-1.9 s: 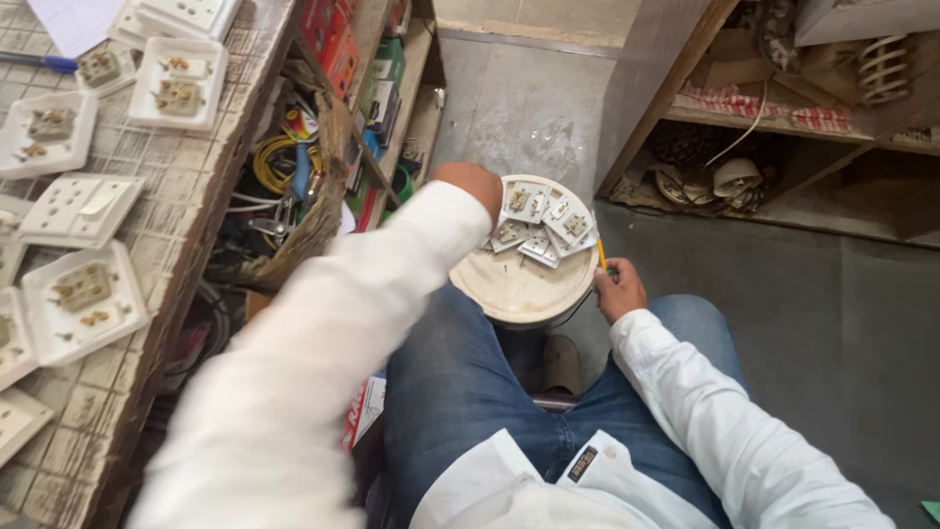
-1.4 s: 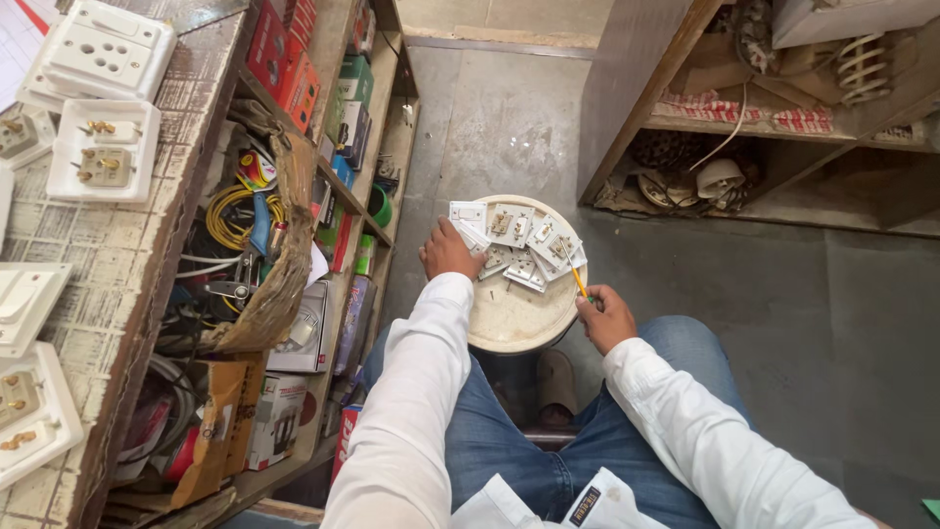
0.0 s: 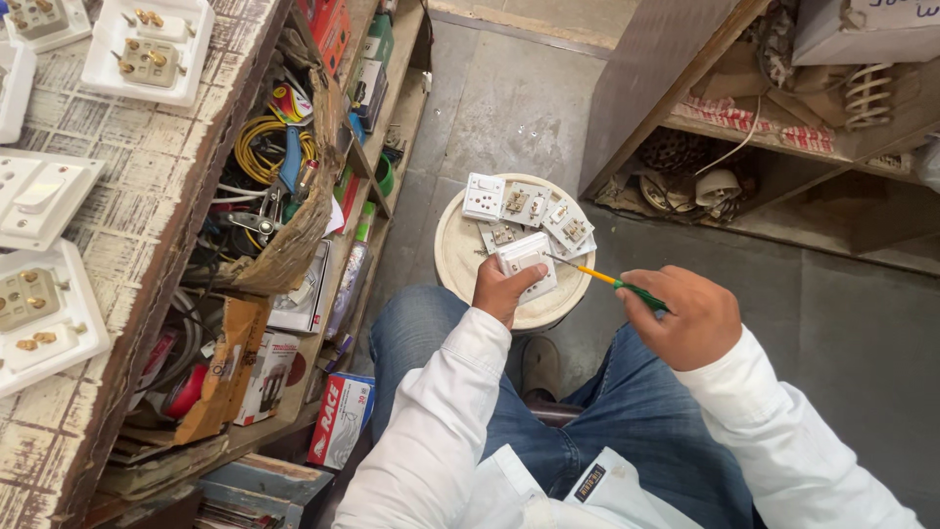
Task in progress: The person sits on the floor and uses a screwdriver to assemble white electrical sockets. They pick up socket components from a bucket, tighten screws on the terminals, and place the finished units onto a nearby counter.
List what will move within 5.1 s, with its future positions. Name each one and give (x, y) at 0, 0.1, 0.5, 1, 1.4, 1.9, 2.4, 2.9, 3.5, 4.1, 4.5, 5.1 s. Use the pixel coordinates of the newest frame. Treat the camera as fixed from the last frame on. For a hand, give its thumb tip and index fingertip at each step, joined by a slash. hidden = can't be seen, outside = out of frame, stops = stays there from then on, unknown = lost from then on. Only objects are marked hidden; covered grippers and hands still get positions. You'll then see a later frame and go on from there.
yellow and green screwdriver: (602, 278) (602, 277) (600, 278) (593, 276) (593, 276) (596, 277) (592, 277) (589, 277) (591, 276) (583, 279) (584, 283) (599, 291)
right hand: (624, 292)/(628, 276) (623, 291)/(626, 277) (619, 294)/(621, 278) (612, 295)/(618, 277) (612, 293)/(619, 277) (608, 297)/(619, 275) (601, 292)/(616, 287) (600, 291)/(618, 282) (604, 293)/(614, 284) (593, 294)/(604, 293) (601, 287)/(593, 299) (615, 309)/(621, 291)

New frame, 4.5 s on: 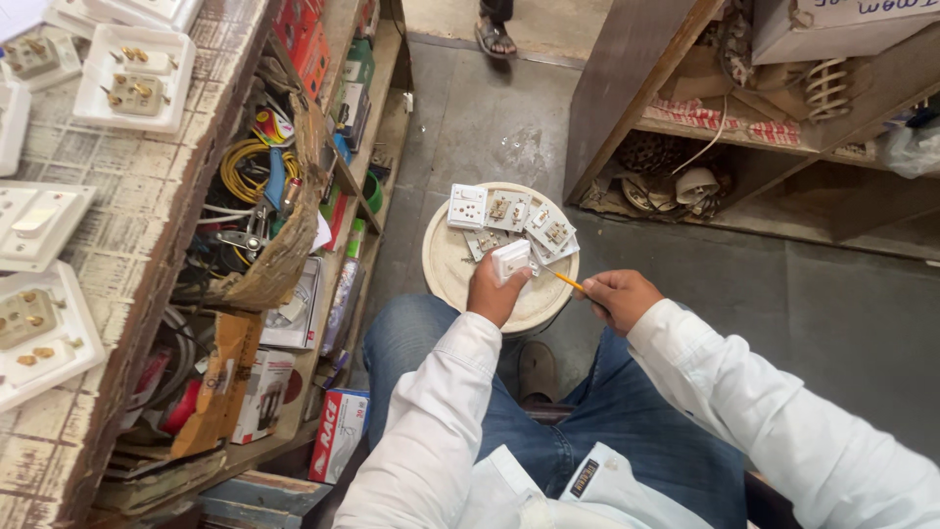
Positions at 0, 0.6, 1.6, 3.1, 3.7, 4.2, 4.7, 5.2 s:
yellow and green screwdriver: (573, 284) (584, 289) (580, 283) (575, 280) (544, 231) (562, 216) (555, 213) (552, 248)
white switch socket unit: (513, 262) (522, 260) (527, 260) (529, 258) (540, 274) (553, 257) (548, 254) (542, 291)
bundle of banknotes: hidden hidden hidden hidden (282, 296) (223, 457) outside hidden
left hand: (527, 274)/(509, 252) (526, 272)/(513, 255) (528, 271)/(517, 257) (527, 271)/(513, 257) (452, 297)/(433, 271) (191, 498)/(200, 464) outside (410, 445)/(403, 425)
right hand: (589, 286)/(582, 299) (600, 306)/(605, 287) (593, 300)/(594, 281) (600, 296)/(598, 282) (554, 264)/(533, 250) (559, 245)/(540, 223) (552, 243)/(534, 221) (552, 282)/(537, 260)

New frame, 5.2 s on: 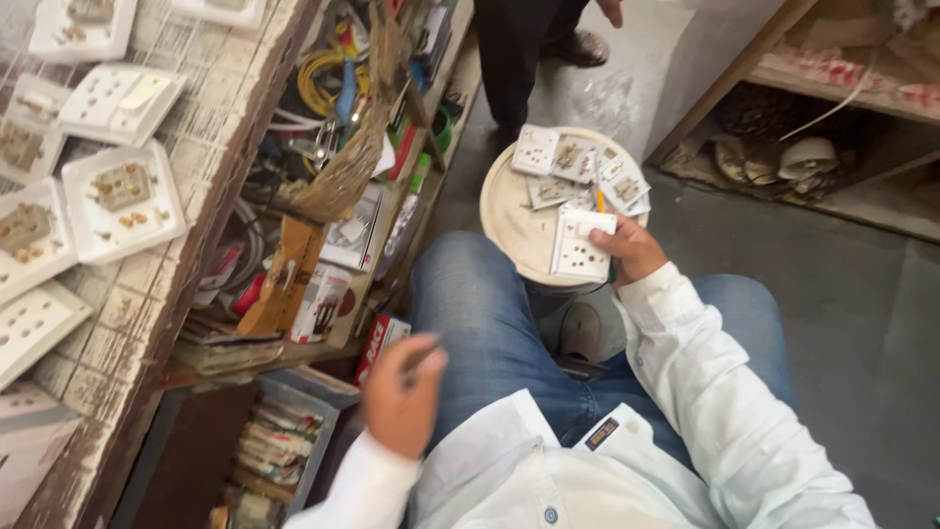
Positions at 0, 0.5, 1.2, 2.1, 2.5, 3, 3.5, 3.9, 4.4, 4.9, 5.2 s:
yellow and green screwdriver: (601, 201) (603, 200) (597, 198) (609, 208) (607, 212) (639, 182) (637, 218) (633, 220) (633, 220) (627, 221) (627, 214)
white switch socket unit: (583, 244) (582, 243) (583, 238) (583, 243) (579, 246) (571, 230) stops
left hand: (432, 365)/(428, 347) (568, 228)/(569, 222) (570, 225)/(574, 216) (574, 232)/(578, 223) (569, 234)/(575, 224) (561, 225)/(567, 206) (560, 217)/(562, 201) (558, 214)/(563, 204) (559, 218)/(566, 207) stops
right hand: (595, 236)/(583, 213) (591, 236)/(588, 217) (589, 230)/(590, 214) (597, 229)/(589, 215) (592, 231)/(587, 215) (641, 212)/(645, 181) (655, 236)/(657, 214) (650, 235)/(656, 214) (655, 230)/(664, 218) (650, 239)/(646, 225) (659, 233)/(651, 215)

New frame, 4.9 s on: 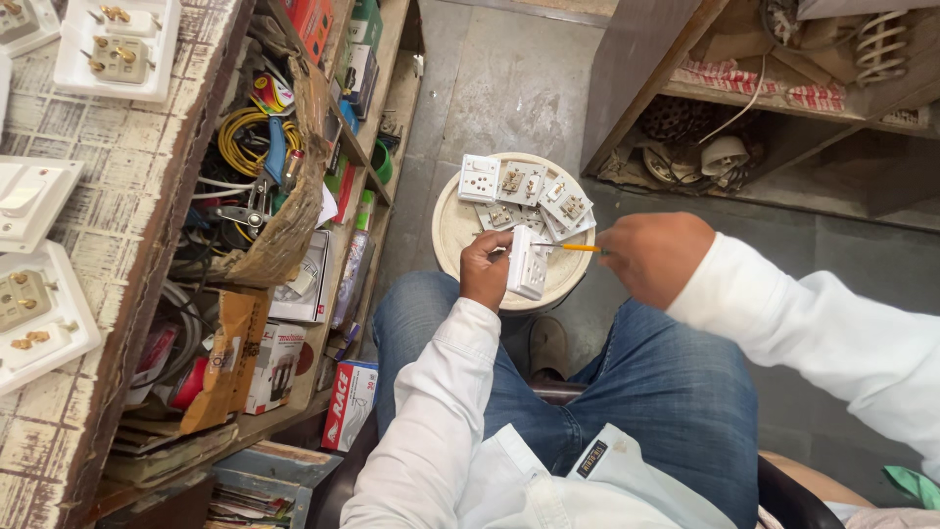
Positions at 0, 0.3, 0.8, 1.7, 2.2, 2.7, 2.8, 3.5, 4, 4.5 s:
yellow and green screwdriver: (585, 247) (584, 242) (591, 242) (601, 256) (591, 251) (572, 246) (575, 251) (578, 243) (585, 233) (577, 241)
right hand: (610, 263)/(604, 248) (617, 257)/(607, 239) (607, 258)/(626, 243) (617, 265)/(622, 253) (606, 265)/(613, 248) (624, 268)/(595, 247) (616, 275)/(603, 258) (627, 267)/(598, 241) (603, 226)/(611, 214) (603, 239)/(609, 233)

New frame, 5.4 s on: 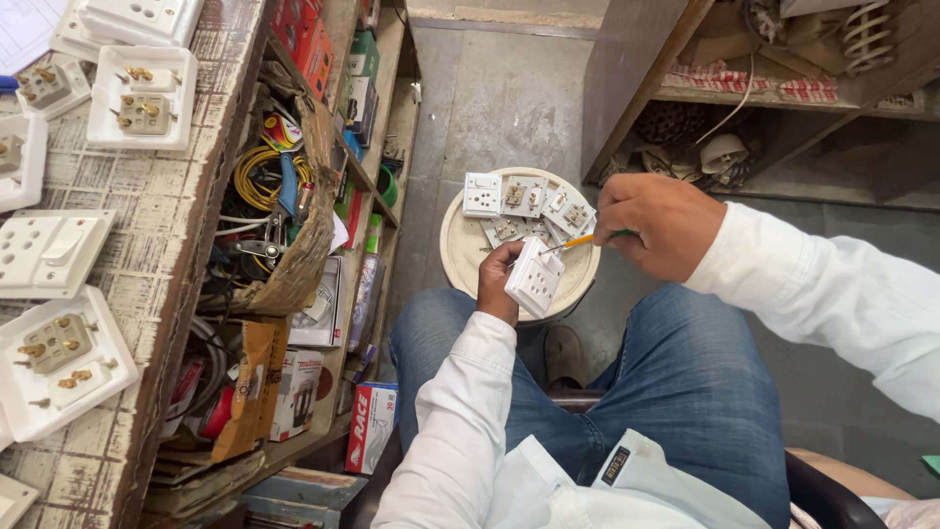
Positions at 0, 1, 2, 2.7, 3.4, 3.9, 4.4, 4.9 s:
yellow and green screwdriver: (586, 240) (589, 214) (586, 235) (605, 228) (637, 209) (620, 221) (587, 243) (602, 243)
white switch socket unit: (535, 275) (529, 272) (553, 266) (573, 264) (599, 245) (588, 260) (548, 269) (574, 277)
left hand: (530, 256)/(534, 244) (524, 248)/(530, 242) (533, 230)/(535, 231) (536, 250)/(534, 254) (523, 265)/(511, 261) (519, 265)/(507, 264) (518, 241)/(520, 237) (558, 267)/(560, 264)
right hand: (611, 247)/(600, 232) (620, 200)/(625, 173) (572, 247)/(569, 237) (590, 241)/(591, 232) (624, 222)/(625, 211) (608, 235)/(606, 221) (570, 255)/(566, 234) (586, 256)/(579, 236)

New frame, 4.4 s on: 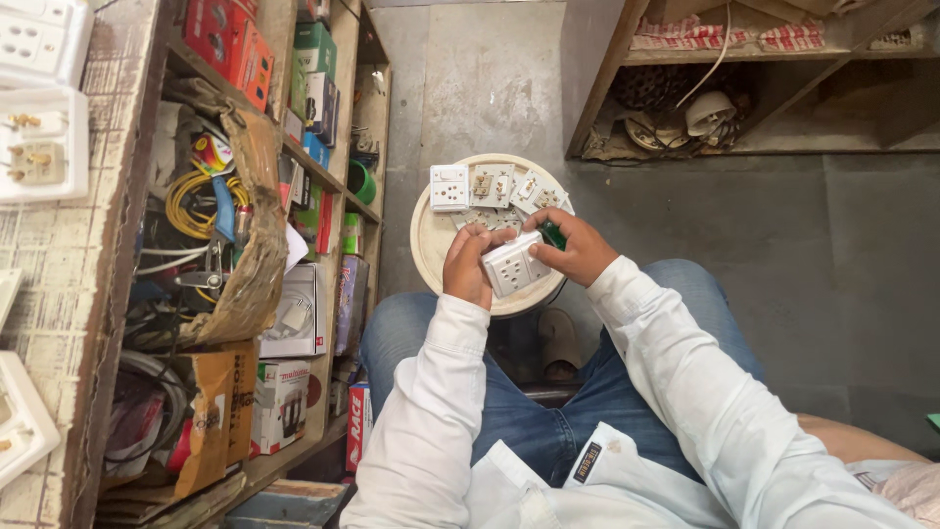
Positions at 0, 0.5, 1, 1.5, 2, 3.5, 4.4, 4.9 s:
yellow and green screwdriver: (552, 234) (561, 236) (576, 253) (571, 255) hidden (545, 232) (514, 235) (518, 241)
white switch socket unit: (515, 263) (532, 276) (560, 323) (560, 323) (551, 324) (486, 268) stops
left hand: (483, 237)/(485, 233) (511, 268)/(512, 265) (543, 293)/(537, 280) (546, 298)/(548, 281) (553, 300)/(542, 284) (469, 242)/(493, 229) stops
right hand: (536, 248)/(530, 225) (546, 251)/(538, 231) (574, 280)/(569, 265) (571, 281)/(561, 262) (563, 286)/(561, 271) (579, 228)/(613, 203) (535, 234)/(554, 218) (547, 246)/(554, 224)

